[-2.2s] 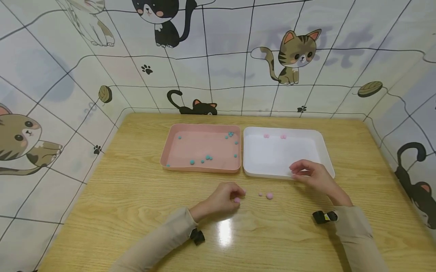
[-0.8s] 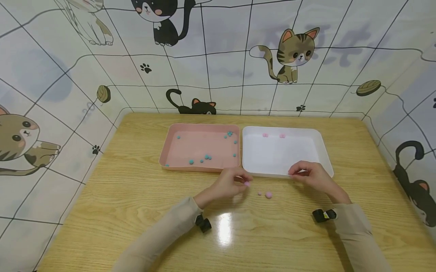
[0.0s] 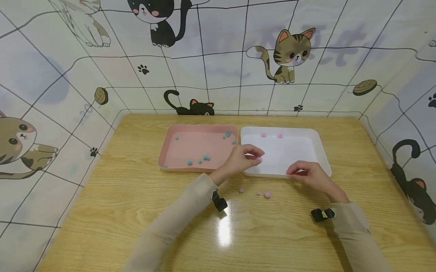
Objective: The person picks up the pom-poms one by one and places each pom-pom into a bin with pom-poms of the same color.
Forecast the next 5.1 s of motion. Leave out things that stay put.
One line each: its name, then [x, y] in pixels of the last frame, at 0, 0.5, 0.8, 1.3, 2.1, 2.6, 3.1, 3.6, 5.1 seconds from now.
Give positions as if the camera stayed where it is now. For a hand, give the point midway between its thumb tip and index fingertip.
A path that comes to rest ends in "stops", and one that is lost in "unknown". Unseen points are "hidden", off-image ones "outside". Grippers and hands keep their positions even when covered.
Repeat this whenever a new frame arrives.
large pink pom-pom: [260, 159] [267, 149] [271, 146] [273, 143] [272, 172] stops
left hand: [265, 157] [273, 147] [277, 144] [279, 140] [274, 143] [270, 153] [261, 168] [253, 181] [248, 190]

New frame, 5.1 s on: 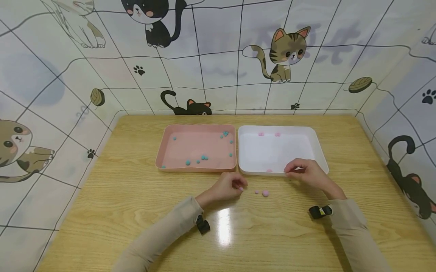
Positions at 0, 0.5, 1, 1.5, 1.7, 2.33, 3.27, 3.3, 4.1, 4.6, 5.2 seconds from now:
medium pink pom-pom: [242, 189] [250, 183] [256, 168] [264, 153] [268, 149] [274, 140] [277, 155] [279, 156] hidden hidden hidden
left hand: [246, 189] [255, 184] [261, 167] [269, 152] [273, 147] [279, 139] [278, 138] [278, 138] [274, 147] [270, 159] [266, 176]

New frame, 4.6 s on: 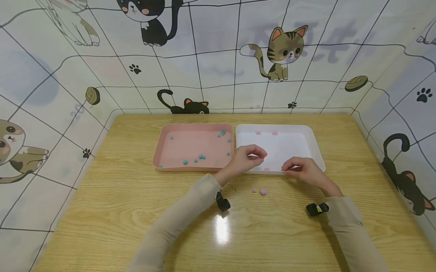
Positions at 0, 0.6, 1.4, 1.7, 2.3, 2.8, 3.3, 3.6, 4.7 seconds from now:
tiny pink pom-pom: [253, 190] [253, 190] hidden hidden hidden [261, 182] [268, 167] [269, 155] hidden
left hand: [267, 158] [263, 175] [265, 189] [262, 190] [260, 191] [267, 185] [273, 167] [274, 153] [278, 132]

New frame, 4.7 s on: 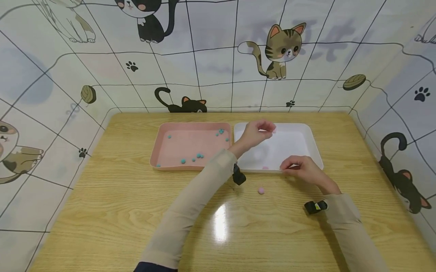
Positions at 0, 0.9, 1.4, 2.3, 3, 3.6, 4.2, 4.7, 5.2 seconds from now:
large pink pom-pom: [261, 190] [261, 190] [261, 190] [261, 190] [261, 189] [266, 179] [269, 158] [271, 146] [272, 138]
left hand: [276, 131] [277, 146] [274, 165] [270, 189] [268, 190] [273, 179] [276, 157] [278, 145] [279, 136]

